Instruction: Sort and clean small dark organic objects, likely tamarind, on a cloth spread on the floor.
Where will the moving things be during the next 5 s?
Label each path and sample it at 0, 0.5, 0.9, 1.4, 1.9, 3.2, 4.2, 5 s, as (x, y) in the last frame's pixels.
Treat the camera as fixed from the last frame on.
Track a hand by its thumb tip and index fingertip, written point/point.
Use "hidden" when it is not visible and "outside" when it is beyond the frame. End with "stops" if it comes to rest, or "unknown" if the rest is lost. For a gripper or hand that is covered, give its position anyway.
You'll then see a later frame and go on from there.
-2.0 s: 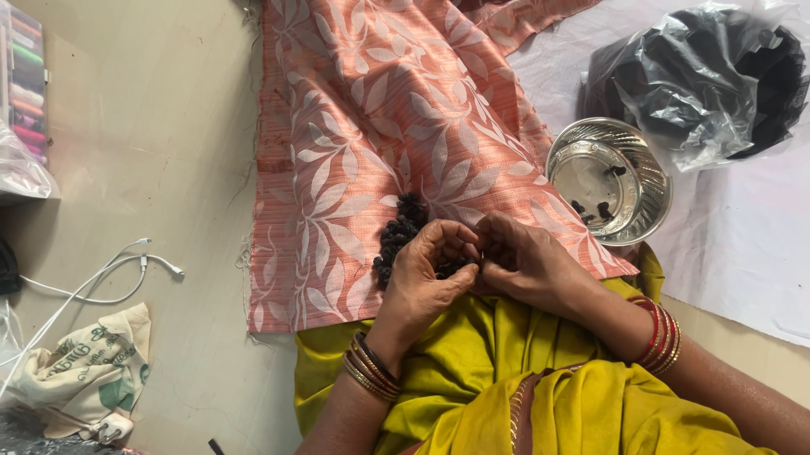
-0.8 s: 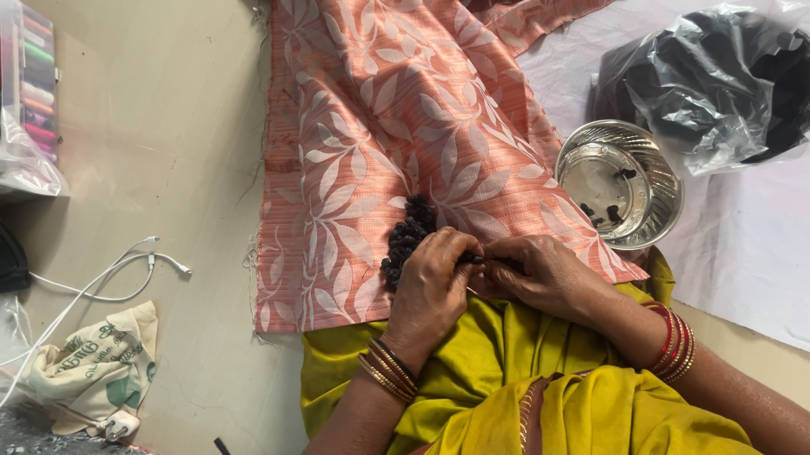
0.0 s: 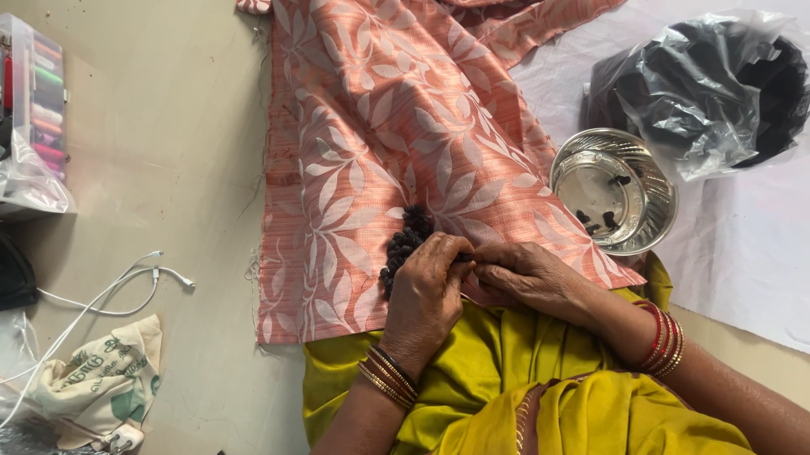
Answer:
small dark tamarind piece: (467, 258) (468, 259) (473, 264) (537, 219) (605, 173) stops
small bent dark tamarind piece: hidden hidden hidden hidden (473, 256) (466, 258) hidden (570, 178)
left hand: (469, 263)/(466, 251) (470, 265)/(467, 254) (470, 271)/(469, 262) (470, 260)/(465, 244) (466, 256)/(465, 238) (469, 269)/(466, 254) (465, 263)/(466, 253) (471, 261)/(453, 232)
right hand: (481, 274)/(468, 277) (483, 274)/(471, 283) (486, 270)/(473, 281) (537, 220)/(515, 216) (544, 229)/(526, 202) (480, 269)/(476, 273) (508, 248)/(492, 253) (486, 267)/(473, 257)

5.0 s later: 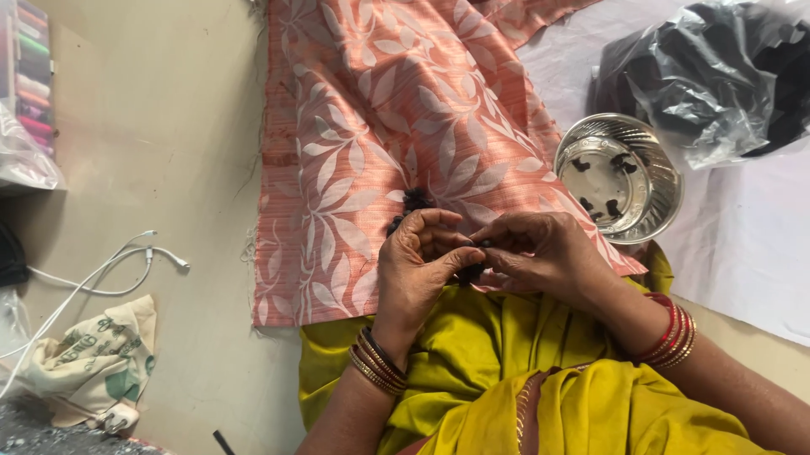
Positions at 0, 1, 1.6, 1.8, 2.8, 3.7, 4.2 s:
small dark tamarind piece: (481, 243) (482, 240) (472, 244) (472, 244) (468, 247) (474, 264) (474, 246)
left hand: (474, 250)/(457, 221) (479, 245)/(476, 234) (476, 247)/(464, 241) (474, 248)/(462, 244) (473, 252)/(461, 244) (472, 251)/(465, 244) (472, 248)/(467, 240)
right hand: (489, 257)/(476, 246) (489, 256)/(484, 250) (487, 259)/(469, 260) (486, 261)/(471, 266) (482, 262)/(465, 265) (483, 258)/(467, 269) (483, 249)/(475, 252)

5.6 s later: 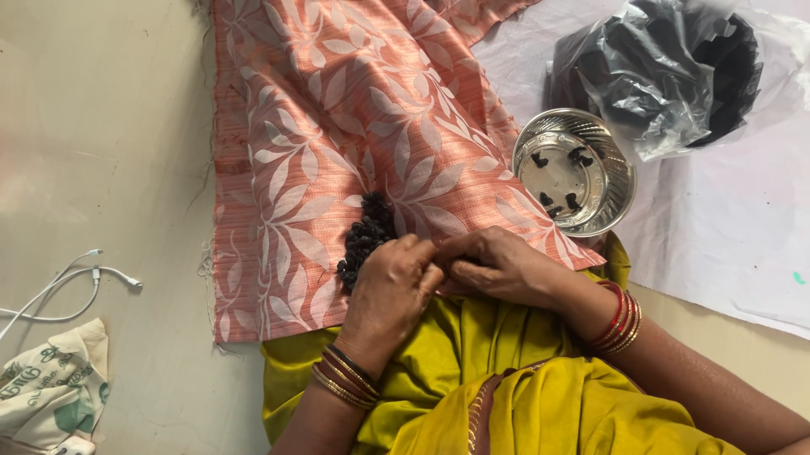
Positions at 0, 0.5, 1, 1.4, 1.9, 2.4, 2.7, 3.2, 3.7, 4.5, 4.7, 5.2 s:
small dark tamarind piece: hidden (438, 248) (432, 237) (428, 240) (428, 232) (437, 233) (438, 236) (510, 200) (585, 163) stops
left hand: (441, 270)/(430, 263) (438, 244)/(429, 245) (440, 241)/(435, 231) (433, 252)/(431, 239) (428, 246)/(424, 231) (429, 249)/(429, 238) (431, 247)/(429, 235) (445, 245)/(437, 220) (442, 255)/(422, 204) (439, 248)/(428, 199) (435, 246)/(435, 210) (445, 258)/(439, 244)
right hand: (450, 273)/(432, 270) (460, 232)/(445, 247) (445, 254)/(426, 260) (445, 258)/(445, 278) (443, 255)/(425, 265) (449, 246)/(434, 260) (453, 244)/(445, 261) (556, 176)/(546, 173) (456, 258)/(446, 239) (457, 250)/(452, 242) (459, 252)/(451, 236) (456, 258)/(454, 252)

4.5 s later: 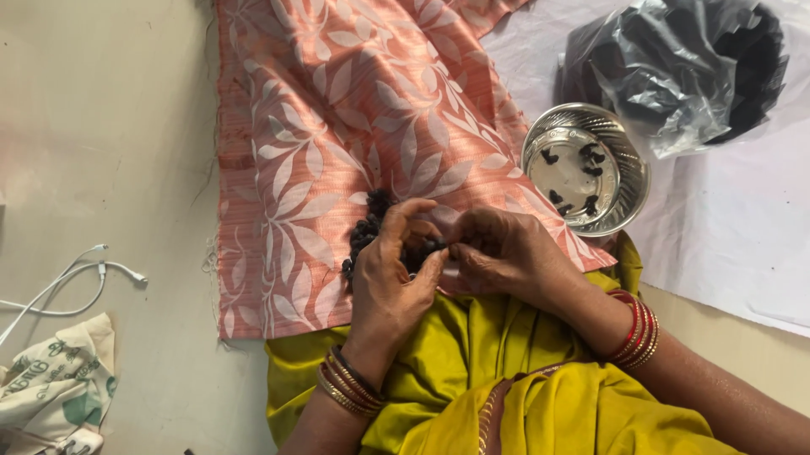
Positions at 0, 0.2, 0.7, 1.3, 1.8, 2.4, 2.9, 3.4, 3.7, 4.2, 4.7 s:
small dark tamarind piece: (437, 245) (446, 243) (447, 252) (445, 246) (449, 246) (441, 237) (446, 242) (507, 220) (544, 207) (605, 185) (605, 185)
small dark tamarind piece: hidden hidden hidden hidden hidden hidden hidden hidden hidden (449, 256) (453, 241)
left hand: (441, 252)/(429, 203) (436, 250)/(436, 214) (446, 262)/(440, 248) (431, 264)/(451, 232) (442, 259)/(448, 240) (435, 243)/(436, 228) (454, 245)/(442, 241) (453, 250)/(446, 240) (457, 257)/(445, 238) (455, 263)/(441, 196) (448, 251)/(431, 195)
right hand: (459, 253)/(454, 245) (460, 255)/(453, 239) (458, 261)/(456, 254) (456, 263)/(440, 266) (459, 259)/(433, 263) (451, 261)/(437, 278) (460, 254)/(443, 268) (478, 247)/(475, 265) (579, 161)/(574, 157) (456, 278)/(451, 252) (464, 237)/(458, 248)

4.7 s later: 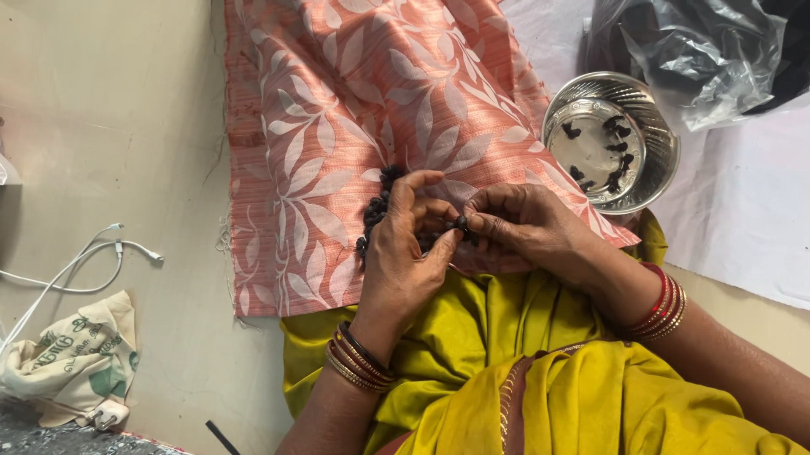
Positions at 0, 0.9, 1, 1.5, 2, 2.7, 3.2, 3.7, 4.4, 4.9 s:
small dark tamarind piece: (462, 224) (456, 229) (458, 231) (451, 223) (449, 227) (445, 222) (447, 221) (447, 218) (460, 226) (538, 184)
left hand: (457, 234)/(439, 176) (456, 236)/(442, 227) (461, 239)/(448, 232) (447, 227)/(444, 214) (429, 241)/(449, 214) (441, 232)/(444, 218) (446, 228)/(446, 216) (446, 224)/(448, 215) (446, 225)/(453, 214) (469, 239)/(457, 213)
right hand: (474, 220)/(468, 231) (470, 228)/(463, 218) (470, 231)/(461, 219) (458, 232)/(445, 222) (453, 240)/(430, 233) (449, 232)/(449, 260) (457, 230)/(448, 251) (464, 232)/(445, 248) (472, 228)/(473, 248) (580, 160)/(578, 148)

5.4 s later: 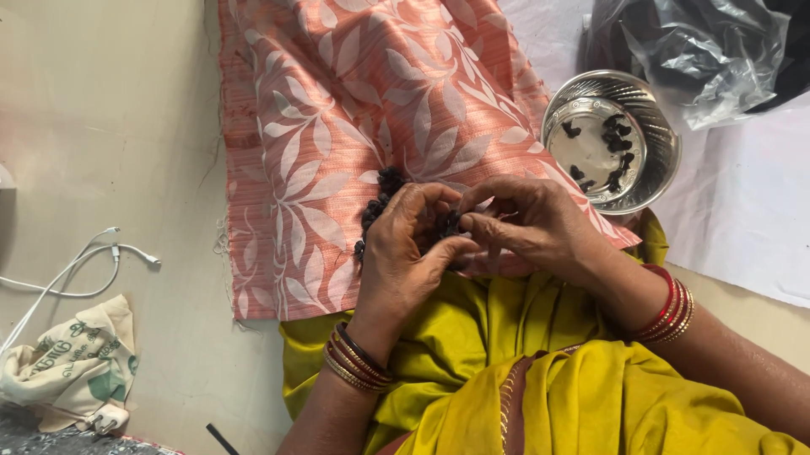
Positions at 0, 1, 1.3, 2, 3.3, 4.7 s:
left hand: (468, 240)/(453, 198) (440, 230)/(451, 207) (458, 222)/(457, 213) (463, 235)/(459, 223) (458, 234)/(451, 226) (440, 226)/(442, 214)
right hand: (473, 223)/(465, 215) (468, 224)/(451, 234) (472, 220)/(459, 226) (470, 229)/(448, 243) (462, 243)/(453, 264) (575, 156)/(580, 128)

